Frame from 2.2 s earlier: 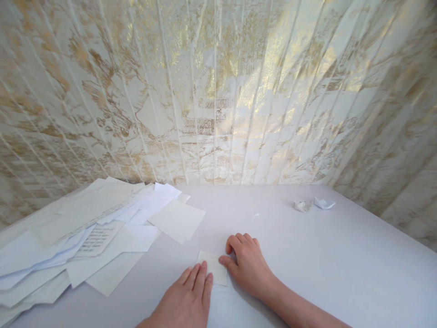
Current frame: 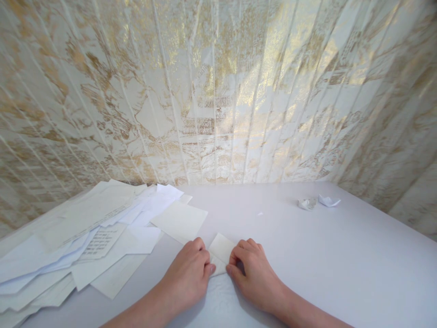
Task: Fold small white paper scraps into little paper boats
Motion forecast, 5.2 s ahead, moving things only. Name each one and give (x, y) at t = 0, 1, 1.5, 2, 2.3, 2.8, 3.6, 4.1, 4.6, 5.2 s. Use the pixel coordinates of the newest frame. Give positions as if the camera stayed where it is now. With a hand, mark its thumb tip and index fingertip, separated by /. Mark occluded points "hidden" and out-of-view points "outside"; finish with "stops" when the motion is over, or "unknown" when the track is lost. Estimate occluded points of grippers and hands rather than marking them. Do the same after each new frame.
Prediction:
left hand: (212, 263)/(209, 276) (218, 267)/(209, 277) (215, 265)/(209, 276) (206, 273)/(209, 262) (207, 273)/(211, 251) (216, 266)/(210, 252) (212, 263)/(231, 256) (214, 271)/(220, 276) (218, 262)/(216, 274) (215, 258)/(215, 269)
right hand: (232, 265)/(232, 272) (230, 263)/(231, 271) (229, 264)/(231, 271) (235, 267)/(237, 266) (238, 266)/(234, 244) (230, 268)/(227, 259) (236, 253)/(232, 261) (241, 268)/(230, 270) (237, 264)/(234, 271) (235, 261)/(235, 268)

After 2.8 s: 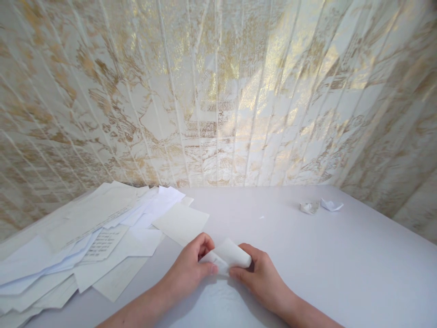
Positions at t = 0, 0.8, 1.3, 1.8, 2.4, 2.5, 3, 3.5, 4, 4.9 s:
left hand: (217, 270)/(211, 256) (213, 267)/(233, 260) (215, 275)/(221, 280) (220, 265)/(217, 278) (217, 261)/(216, 272) (217, 262)/(216, 273) (217, 262)/(216, 272) (217, 263)/(216, 273) (217, 263)/(216, 273) (215, 269)/(212, 262)
right hand: (232, 272)/(228, 263) (238, 256)/(234, 265) (243, 272)/(232, 274) (238, 268)/(236, 276) (237, 265)/(236, 272) (237, 265)/(236, 272) (237, 264)/(236, 270) (243, 261)/(236, 266) (234, 264)/(234, 265) (236, 265)/(234, 266)

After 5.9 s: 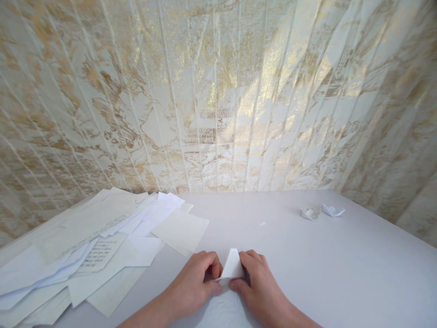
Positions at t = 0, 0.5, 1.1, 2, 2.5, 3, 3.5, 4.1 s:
small folded white paper: (231, 267) (223, 267) (222, 265) (220, 276) (219, 277) (222, 271) (237, 287) (223, 268)
left hand: (216, 286)/(213, 280) (228, 276)/(228, 275) (229, 273)/(228, 265) (227, 273)/(229, 270) (221, 268)/(223, 260) (224, 260)/(227, 265) (211, 278)/(236, 272) (215, 279)/(222, 263)
right hand: (239, 281)/(235, 277) (229, 274)/(239, 285) (230, 263)/(240, 277) (229, 268)/(234, 280) (236, 267)/(229, 270) (234, 262)/(233, 273) (244, 271)/(236, 277) (237, 289)/(228, 266)

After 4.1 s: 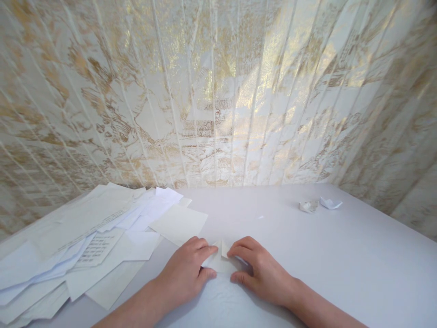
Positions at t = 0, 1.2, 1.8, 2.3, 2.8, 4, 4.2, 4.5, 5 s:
left hand: (214, 271)/(221, 255) (224, 277)/(224, 267) (212, 284)/(224, 266) (204, 278)/(222, 268) (197, 280)/(224, 262) (206, 273)/(217, 277) (210, 264)/(218, 271) (216, 271)/(219, 279) (201, 267)/(204, 279)
right hand: (236, 280)/(226, 259) (231, 277)/(227, 266) (234, 277)/(227, 266) (233, 279)/(227, 266) (234, 278)/(227, 266) (233, 279)/(228, 267) (232, 279)/(227, 267) (230, 274)/(229, 274) (236, 272)/(230, 278)

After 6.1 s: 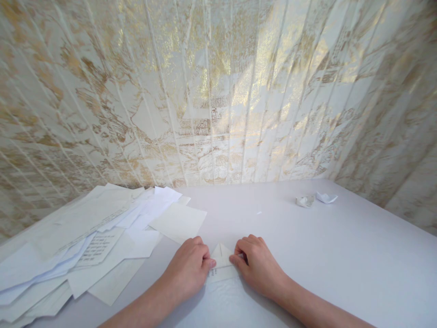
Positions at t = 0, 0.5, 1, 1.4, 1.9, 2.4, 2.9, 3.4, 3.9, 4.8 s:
left hand: (211, 260)/(207, 270) (215, 261)/(206, 268) (217, 261)/(209, 256) (200, 264)/(204, 256) (208, 267)/(207, 259) (224, 264)/(225, 260) (218, 266)/(230, 248) (199, 260)/(213, 263) (210, 273)/(220, 263) (206, 269)/(205, 280)
right hand: (236, 254)/(237, 262) (236, 254)/(238, 260) (238, 256)/(240, 256) (246, 257)/(241, 255) (238, 264)/(237, 258) (229, 258)/(234, 258) (235, 261)/(236, 274) (243, 252)/(236, 264) (236, 264)/(221, 259) (234, 261)/(236, 269)

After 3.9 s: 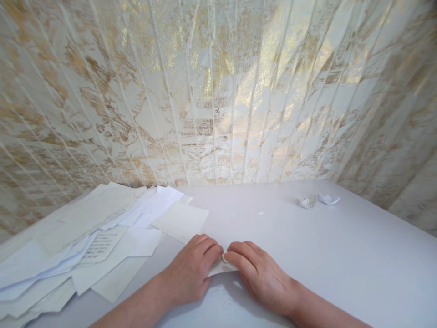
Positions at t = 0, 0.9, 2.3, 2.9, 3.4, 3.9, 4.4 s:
left hand: (212, 272)/(222, 262) (208, 268)/(207, 280) (224, 261)/(232, 260) (227, 262)/(230, 262) (223, 264)/(230, 261) (202, 274)/(214, 254) (214, 288)/(217, 256)
right hand: (238, 264)/(223, 259) (236, 261)/(238, 269) (235, 258)/(238, 264) (235, 257)/(237, 263) (237, 254)/(235, 253) (237, 263)/(236, 260) (240, 275)/(236, 273)

